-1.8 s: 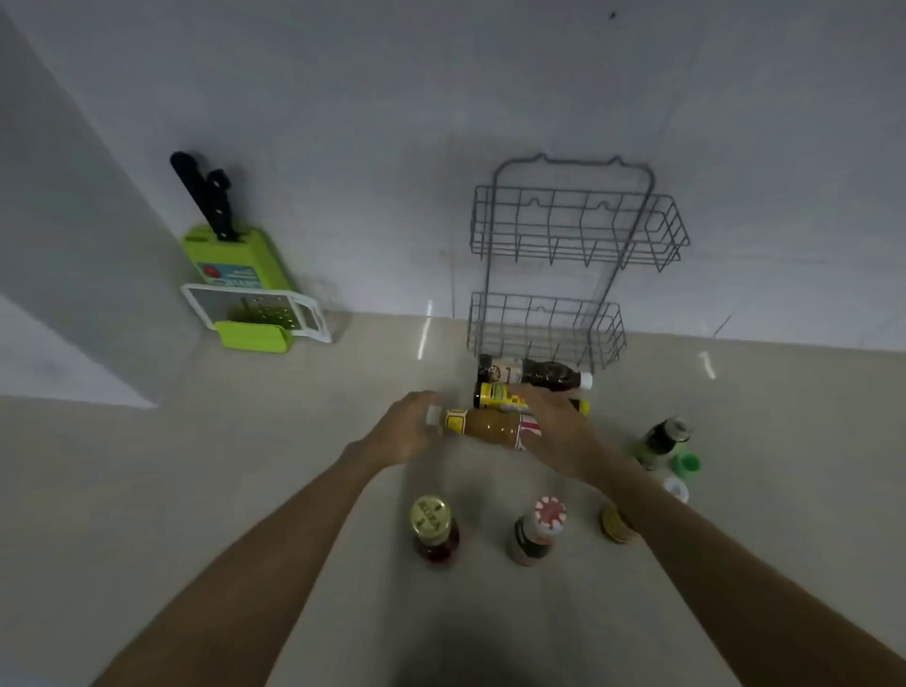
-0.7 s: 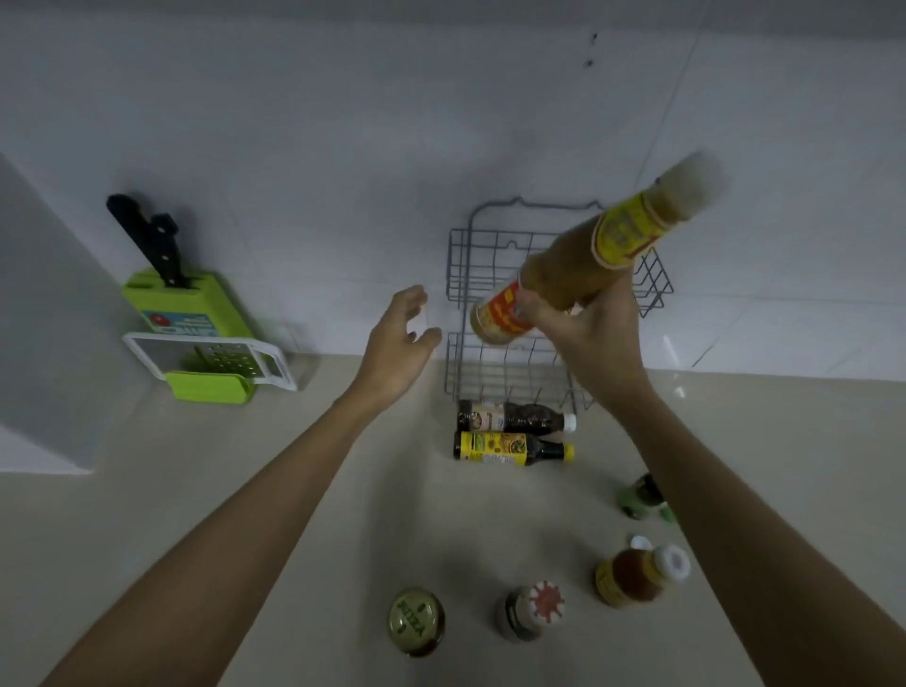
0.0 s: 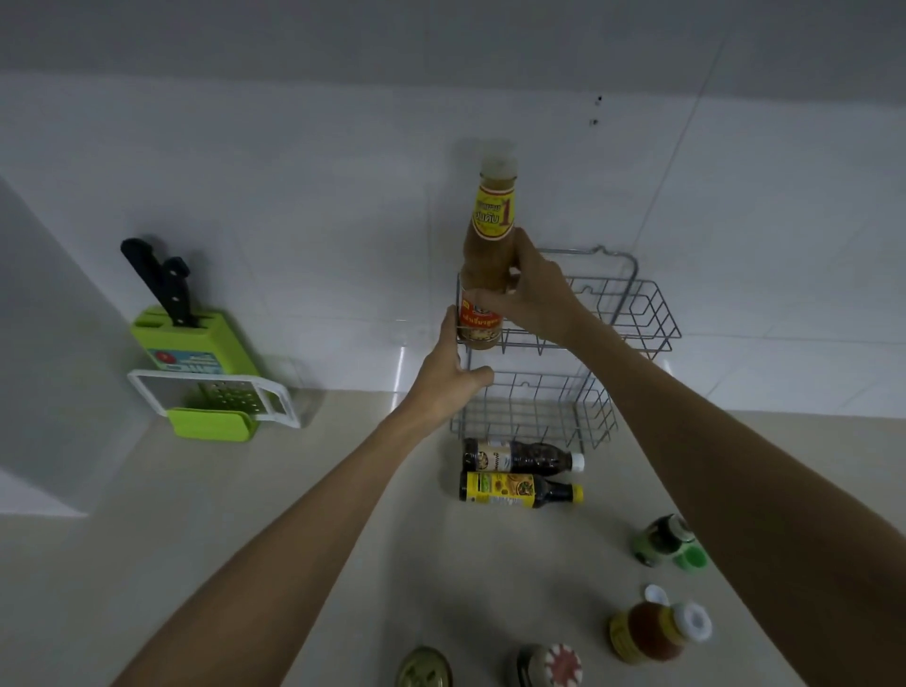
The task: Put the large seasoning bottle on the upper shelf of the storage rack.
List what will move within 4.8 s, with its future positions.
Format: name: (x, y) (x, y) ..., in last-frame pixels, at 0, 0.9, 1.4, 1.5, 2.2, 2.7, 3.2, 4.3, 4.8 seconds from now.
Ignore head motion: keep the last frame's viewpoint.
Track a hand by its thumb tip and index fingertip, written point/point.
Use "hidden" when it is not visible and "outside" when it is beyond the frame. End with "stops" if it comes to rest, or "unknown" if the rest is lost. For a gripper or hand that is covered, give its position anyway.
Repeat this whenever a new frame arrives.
large dark bottle with white cap: (521, 458) (517, 457) (514, 451) (512, 446) (613, 249) (538, 273) stops
dark Maggi bottle with yellow cap and label: (518, 490) (518, 490) (518, 490) (518, 490) (518, 490) (518, 490) (513, 492) (614, 300) (583, 285)
left hand: (492, 375)/(459, 307) (478, 467)/(469, 424) (478, 477)/(482, 445) (480, 475)/(481, 437) (481, 360)/(446, 293) (493, 309)/(471, 266) (442, 412)/(424, 373) (517, 415)/(505, 373) (509, 357)/(475, 273)
right hand: (467, 290)/(490, 243) (537, 470)/(552, 441) (532, 464)/(540, 433) (523, 461)/(529, 426) (582, 262)/(637, 216) (520, 286)/(546, 237) (519, 513)/(524, 469) (599, 330)/(618, 272) (566, 312)/(592, 258)

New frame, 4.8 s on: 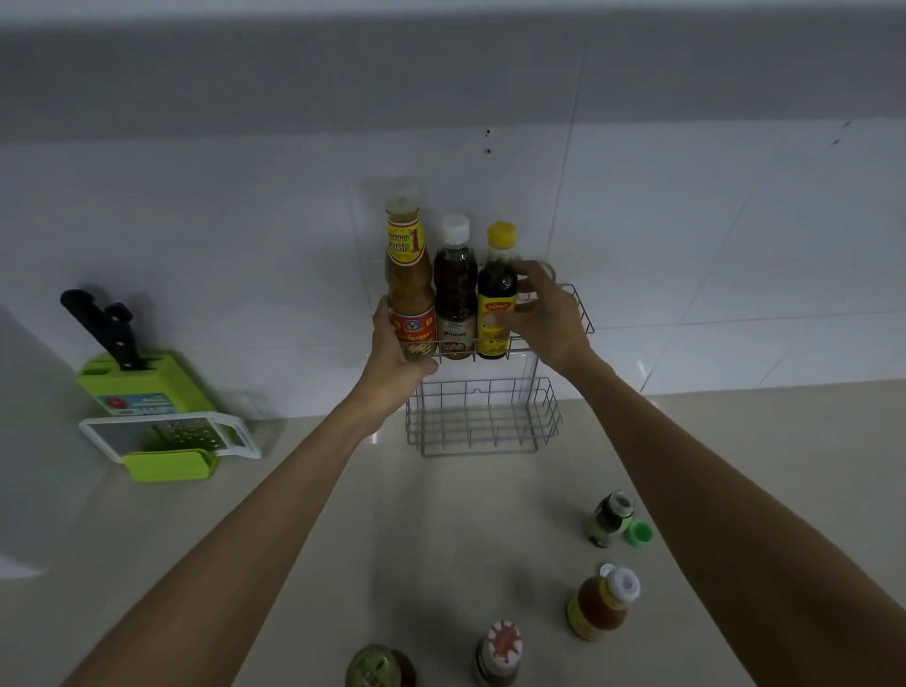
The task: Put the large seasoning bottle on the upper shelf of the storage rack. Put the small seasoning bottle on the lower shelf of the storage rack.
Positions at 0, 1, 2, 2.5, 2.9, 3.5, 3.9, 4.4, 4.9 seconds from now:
red sauce bottle with gold cap: (381, 669) outside outside (382, 605) (437, 459) (437, 399) (424, 408) stops
left hand: (438, 364)/(401, 291) (421, 665)/(406, 652) outside (436, 623)/(402, 538) (437, 534)/(399, 484) (426, 474)/(402, 430) (428, 477)/(422, 425) (427, 631)/(451, 546) outside/(524, 676)
right hand: (486, 319)/(504, 269) outside/(366, 630) (361, 679)/(394, 629) (372, 486)/(396, 512) (431, 470)/(445, 436) (426, 413)/(431, 392) (409, 397)/(422, 369) (455, 517)/(457, 520) (507, 642)/(498, 618)

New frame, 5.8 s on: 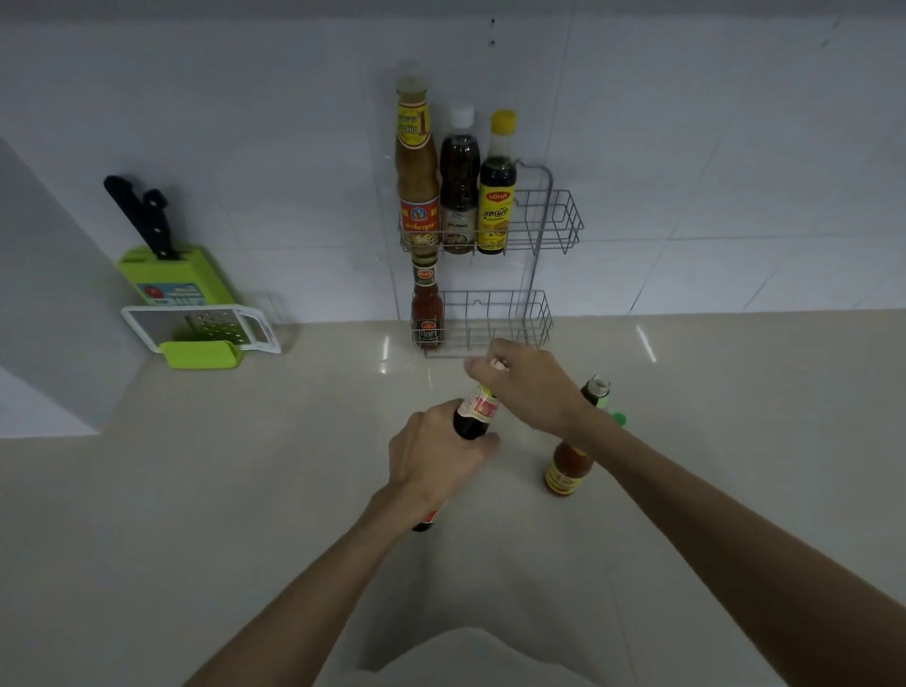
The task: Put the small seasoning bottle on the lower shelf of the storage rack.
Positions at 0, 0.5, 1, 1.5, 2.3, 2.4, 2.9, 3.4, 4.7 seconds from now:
dark sauce bottle with red and white cap: (462, 436) (492, 349) (473, 298) (457, 306) stops
small orange chili sauce bottle with yellow label: (569, 466) (569, 466) (569, 466) (569, 466) (569, 466) (574, 456) (575, 445) (541, 437) (514, 284)
small white bottle cap: hidden hidden (574, 432) (574, 432) (589, 408) (591, 405) (603, 386) (598, 396) (533, 277)
left hand: (493, 434)/(473, 437) (467, 419)/(455, 385) (430, 323)/(405, 277) (432, 332)/(418, 296) (573, 480)/(554, 421) (586, 485)/(577, 436) (596, 461)/(586, 445) (557, 462)/(552, 443) (448, 337)/(415, 296)
right hand: (475, 362)/(495, 379) (472, 341)/(493, 323) (468, 307)/(472, 289) (455, 314)/(465, 283) (611, 477)/(576, 446) (612, 489)/(587, 466) (608, 388)/(608, 386) (588, 378)/(609, 387) (503, 298)/(517, 276)

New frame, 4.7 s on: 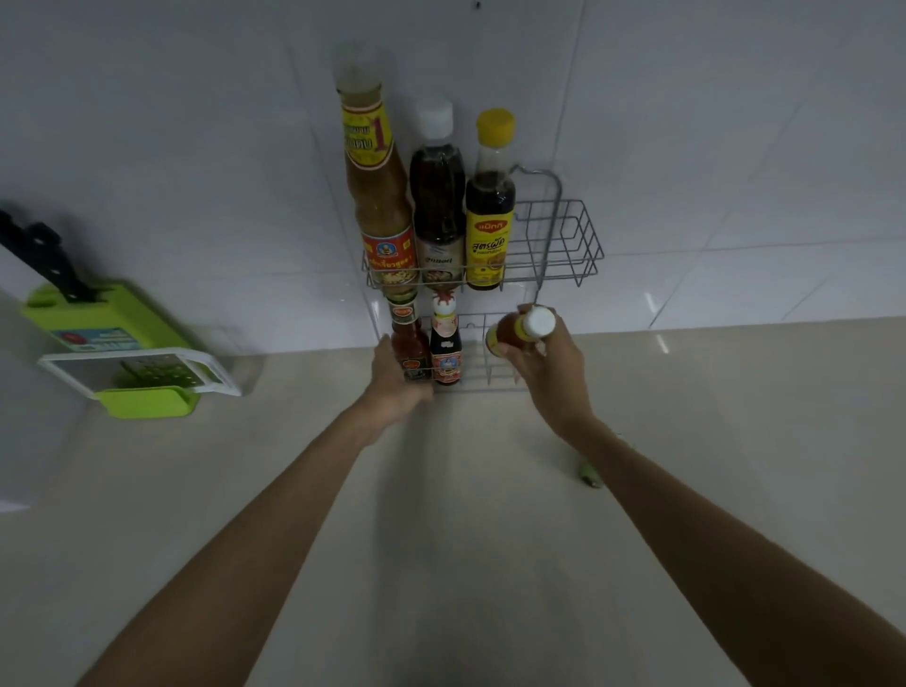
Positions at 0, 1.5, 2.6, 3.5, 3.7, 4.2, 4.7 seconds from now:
small orange chili sauce bottle with yellow label: (515, 331) (481, 342) stops
small white bottle cap: (539, 322) (484, 304) stops
small dark bottle with green label: (590, 473) (604, 456) (541, 500) (547, 463) (554, 468) (555, 448) (558, 389)
green bottle cap: hidden (671, 415) (622, 488) (618, 480) (622, 481) (631, 430) (590, 362)
left hand: (433, 395)/(392, 338) (631, 480)/(611, 458) (570, 544)/(590, 510) (570, 514)/(558, 479) (580, 503)/(571, 465) (558, 490)/(534, 412) (527, 447)/(493, 375)
right hand: (501, 349)/(518, 318) (663, 414)/(653, 402) (579, 477)/(582, 449) (590, 420)/(594, 436) (585, 426)/(613, 452) (582, 402)/(616, 437) (553, 402)/(573, 368)

